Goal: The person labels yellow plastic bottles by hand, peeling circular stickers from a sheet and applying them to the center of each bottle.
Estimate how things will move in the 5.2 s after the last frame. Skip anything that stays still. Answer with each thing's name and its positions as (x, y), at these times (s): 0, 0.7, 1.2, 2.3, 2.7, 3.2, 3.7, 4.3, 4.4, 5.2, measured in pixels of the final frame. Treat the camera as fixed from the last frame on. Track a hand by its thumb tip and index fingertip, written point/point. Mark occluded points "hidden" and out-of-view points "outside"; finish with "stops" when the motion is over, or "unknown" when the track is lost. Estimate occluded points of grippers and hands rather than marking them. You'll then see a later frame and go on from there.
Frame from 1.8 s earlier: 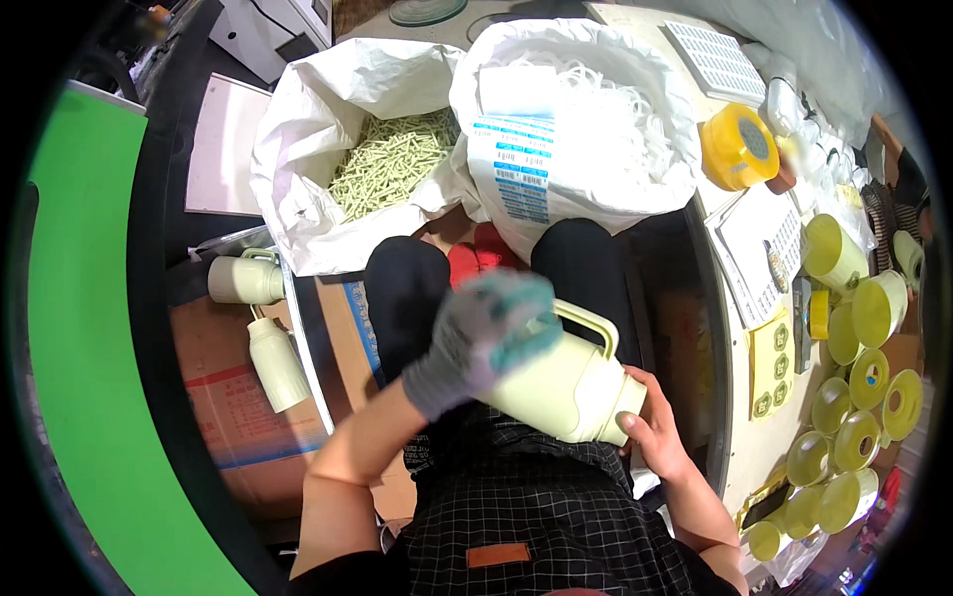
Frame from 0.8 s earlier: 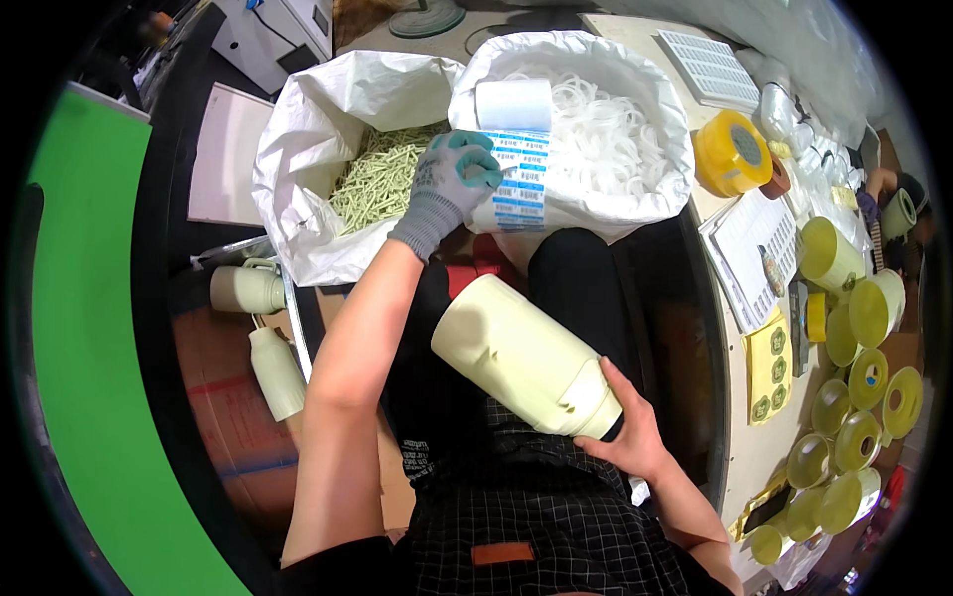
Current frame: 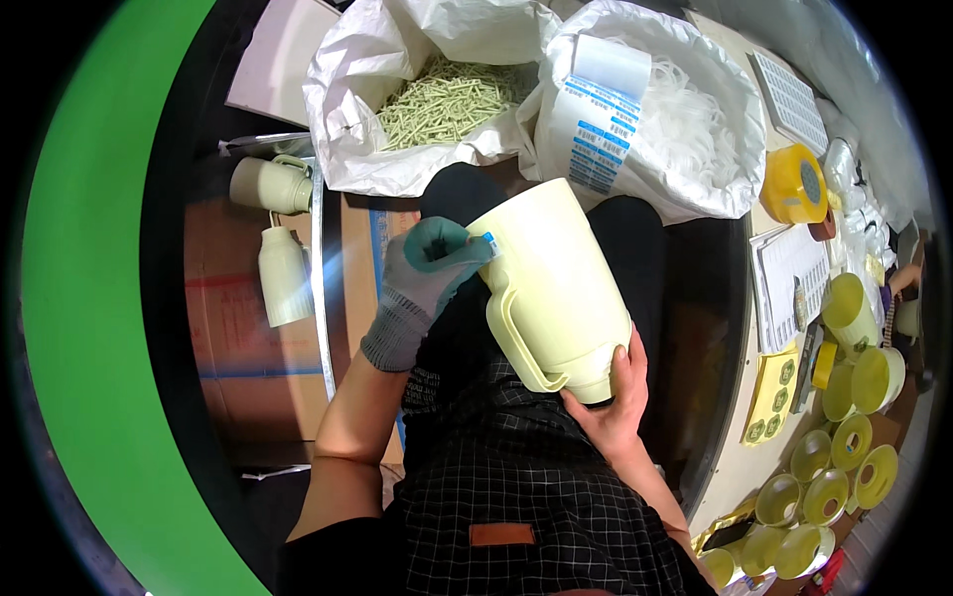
pale yellow plastic bottle with handle: (554, 291) (553, 305) (543, 294) (543, 294) (559, 251) (561, 298) (561, 295) (567, 297) (563, 297) (611, 284)
small patterned utility knife: (800, 305) (800, 305) (809, 309) hidden hidden (616, 321) (614, 315) (626, 309) (607, 324) (759, 441)
small blue barcode sticker: (488, 244) hidden hidden hidden hidden hidden hidden hidden hidden (608, 375)
clear brand logo sticker: hidden hidden hidden hidden hidden (580, 296) (578, 290) (573, 285) (546, 273) hidden
left hand: (478, 252)/(468, 240) (554, 350)/(565, 300) (734, 358)/(770, 321) (718, 358)/(751, 329) (605, 376)/(642, 358) (550, 363)/(553, 329) (551, 369)/(552, 324) (539, 320)/(552, 275) (540, 219)/(539, 171) (744, 393)/(755, 379)
right hand: (570, 387)/(626, 338) (603, 240)/(619, 205) (798, 303)/(807, 299) (777, 298)/(787, 284) (701, 308)/(717, 290) (597, 324)/(592, 296) (596, 320)/(590, 290) (600, 318)/(612, 288) (585, 325)/(602, 300) (760, 433)/(756, 438)

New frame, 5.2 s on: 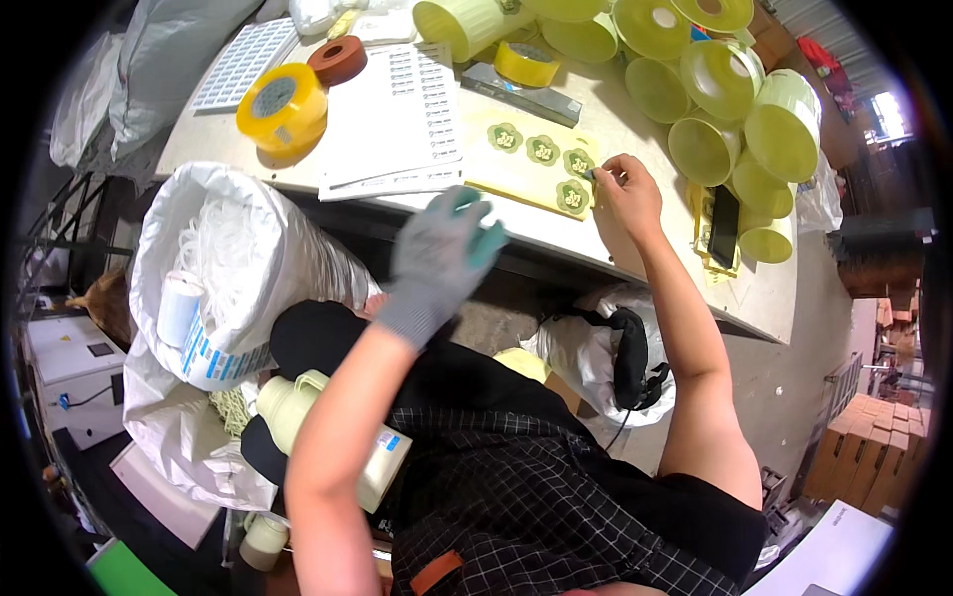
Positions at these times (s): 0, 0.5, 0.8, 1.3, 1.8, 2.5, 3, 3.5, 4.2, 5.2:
pale yellow plastic bottle with handle: (320, 429) (320, 429) (320, 429) (321, 448) (335, 434) (308, 381) outside (532, 10) (544, 39) (544, 39)
pale yellow plastic bottle with handle: (305, 564) (305, 564) (305, 564) (305, 564) (305, 564) (305, 564) (305, 564) (335, 576) (289, 515) outside
small patterned utility knife: (608, 176) (601, 189) (615, 214) (340, 373) (314, 408) (443, 390) outside (552, 55) (509, 164) (509, 164)
round green flower sticker: (573, 195) (573, 195) (569, 233) (358, 414) (343, 438) (314, 358) hidden hidden hidden hidden
left hand: (496, 234)/(486, 210) (561, 215)/(559, 175) (552, 222)/(555, 177) (460, 471)/(407, 453) (417, 457)/(350, 457) (423, 439)/(388, 442) (302, 524)/(293, 534) (351, 575)/(359, 564) (317, 522)/(273, 523) (222, 490)/(178, 549)
right hand: (597, 173)/(605, 177) (586, 187)/(603, 183) (584, 224)/(613, 208) (340, 394)/(346, 357) (321, 427)/(316, 395) (419, 393)/(357, 376) (541, 5)/outside (373, 200)/(355, 172) (351, 492)/(286, 438) (302, 428)/(271, 406)

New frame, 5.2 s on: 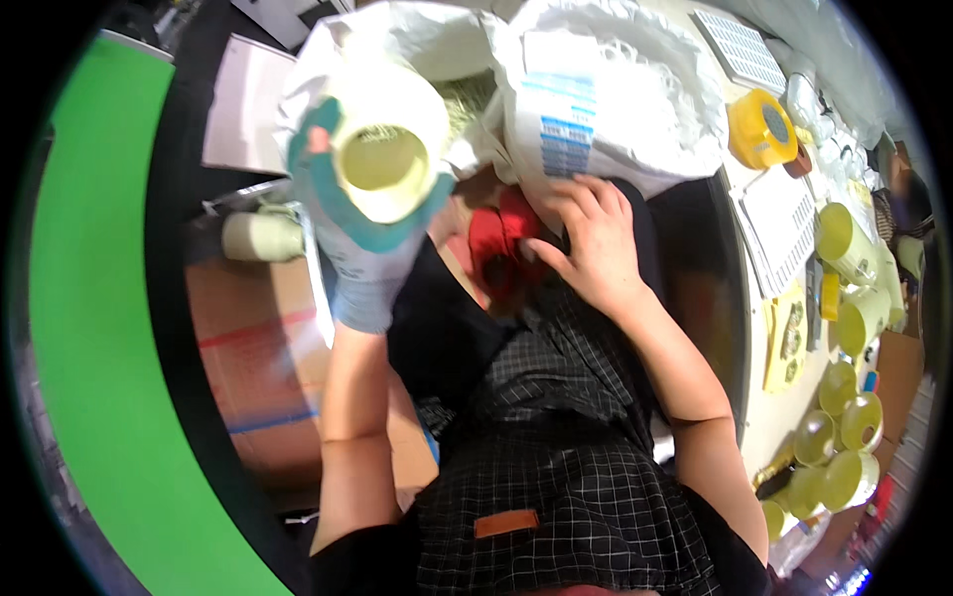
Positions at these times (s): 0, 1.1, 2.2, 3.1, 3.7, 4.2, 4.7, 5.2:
pale yellow plastic bottle with handle: (387, 142) (547, 306) (565, 276) (564, 285) (592, 317) (573, 307) (571, 311) (563, 286)
left hand: (444, 174)/(323, 120) (563, 339)/(531, 271) (576, 329)/(553, 300) (550, 288)/(543, 271) (608, 320)/(629, 283) (568, 125)/(561, 111) (568, 127)/(564, 115) (471, 251)/(466, 239)
right hand: (537, 246)/(551, 203) (681, 237)/(685, 229) (578, 339)/(581, 309) (566, 344)/(580, 308) (616, 411)/(643, 346) (619, 398)/(647, 318) (611, 403)/(643, 322) (594, 378)/(635, 323)

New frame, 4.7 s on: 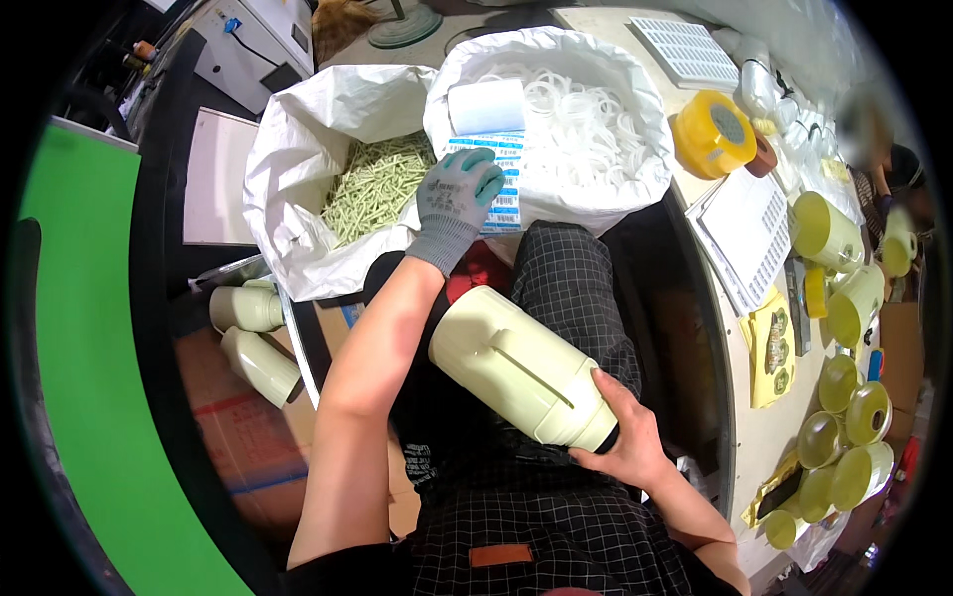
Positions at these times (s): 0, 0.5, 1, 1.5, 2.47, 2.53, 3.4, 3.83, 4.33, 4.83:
pale yellow plastic bottle with handle: (521, 368) (511, 344) (508, 353) (530, 378) (504, 313) (504, 313) (504, 318) (499, 342) (503, 342) (492, 343)
small patterned utility knife: (774, 343) (774, 343) (774, 343) (774, 343) (767, 250) (769, 249) (621, 317) (587, 328) (546, 340) (548, 351)
clear brand logo sticker: hidden hidden hidden hidden hidden hidden hidden hidden (510, 332) (477, 325)
left hand: (498, 182)/(493, 169) (405, 331)/(401, 319) (421, 348)/(410, 343) (447, 400)/(439, 389) (711, 313)/(729, 268) (709, 314)/(729, 269) (570, 400)/(578, 367) (507, 396)/(497, 370) (520, 395)/(508, 361) (451, 287)/(438, 249)
right hand: (574, 451)/(594, 370) (555, 428)/(579, 376) (556, 428)/(556, 408) (530, 322)/(547, 279) (757, 248)/(766, 246) (756, 248)/(765, 246) (594, 319)/(590, 289) unknown

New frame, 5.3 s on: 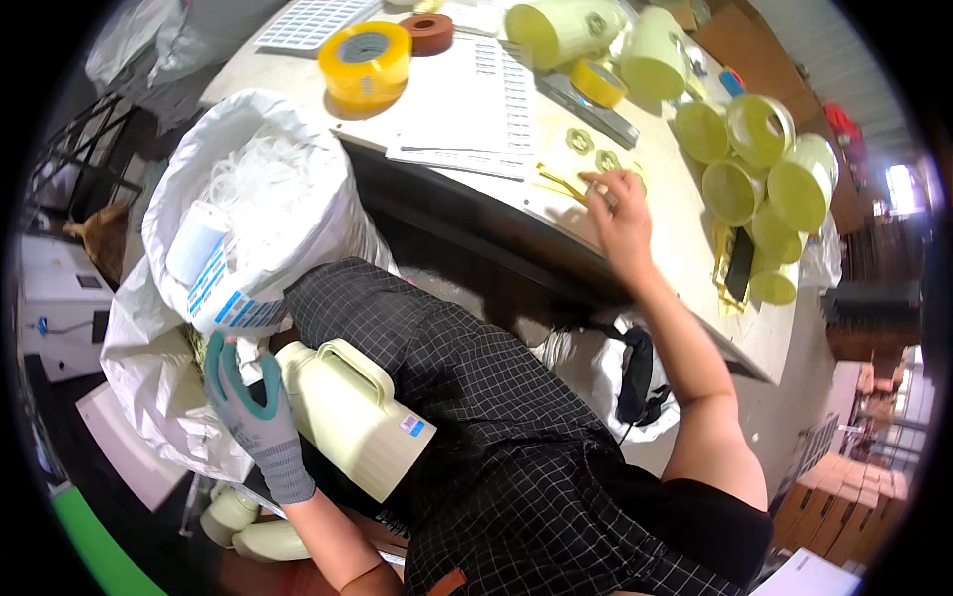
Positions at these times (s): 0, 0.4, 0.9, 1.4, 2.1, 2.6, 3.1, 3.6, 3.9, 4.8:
pale yellow plastic bottle with handle: (354, 417) (354, 417) (354, 417) (354, 417) (345, 422) (348, 423) (516, 121) hidden hidden hidden
pale yellow plastic bottle with handle: (272, 541) (272, 541) (272, 541) (272, 541) (272, 541) (272, 541) (272, 541) (272, 541) (264, 533) (308, 475)
small patterned utility knife: (603, 194) (585, 169) (647, 146) (436, 314) (386, 401) (392, 436) (597, 180) hidden hidden (567, 167)
round green flower sticker: (579, 142) (579, 142) (639, 95) (365, 329) (332, 438) (337, 441) (542, 86) hidden hidden hidden
left hand: (269, 356)/(237, 331) (563, 222)/(566, 182) (567, 226)/(569, 186) (354, 332)/(356, 311) (336, 433)/(339, 432) (343, 435)/(329, 449) (309, 455)/(314, 467) (306, 469)/(298, 467) (291, 526)/(310, 533) (312, 471)/(280, 467)
right hand: (583, 199)/(578, 180) (585, 179)/(584, 168) (639, 127)/(631, 109) (448, 310)/(392, 324) (394, 409)/(357, 392) (419, 458)/(365, 443) (574, 168)/(574, 135) (619, 72)/(636, 51) (574, 114)/(590, 84) (342, 473)/(283, 353)

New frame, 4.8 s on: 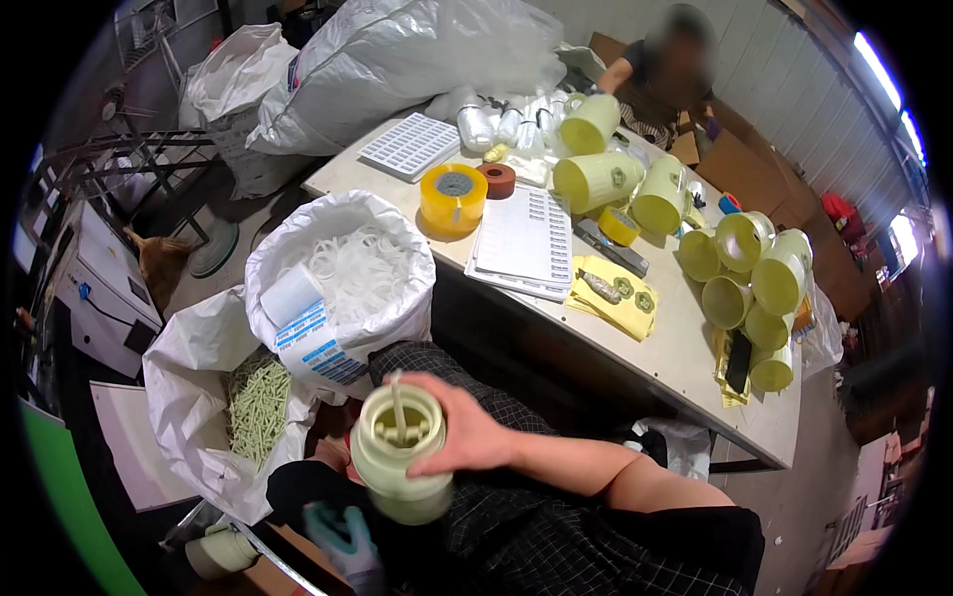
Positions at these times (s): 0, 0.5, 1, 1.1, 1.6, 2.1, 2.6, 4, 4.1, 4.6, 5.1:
pale yellow plastic bottle with handle: (404, 451) (355, 498) (227, 462) (218, 442) (343, 467) (351, 462) (350, 465) (360, 466) (364, 468) (413, 462) (396, 456)
left hand: (346, 517)/(312, 506) (429, 509)/(400, 494) (290, 466)/(195, 478) (281, 450)/(187, 462) (448, 484)/(362, 456) (442, 475)/(360, 440) (420, 479)/(391, 477) (376, 472)/(360, 459) (378, 473)/(364, 462) (484, 475)/(458, 449) (316, 354)/(282, 335)
right hand: (409, 483)/(381, 383) (407, 524)/(364, 456) (271, 481)/(219, 427) (255, 462)/(208, 410) (368, 308)/(360, 305) (373, 276)/(363, 270) (420, 474)/(394, 462) (437, 497)/(418, 475) (437, 501)/(419, 478) (532, 471)/(515, 417) (514, 475)/(470, 417)

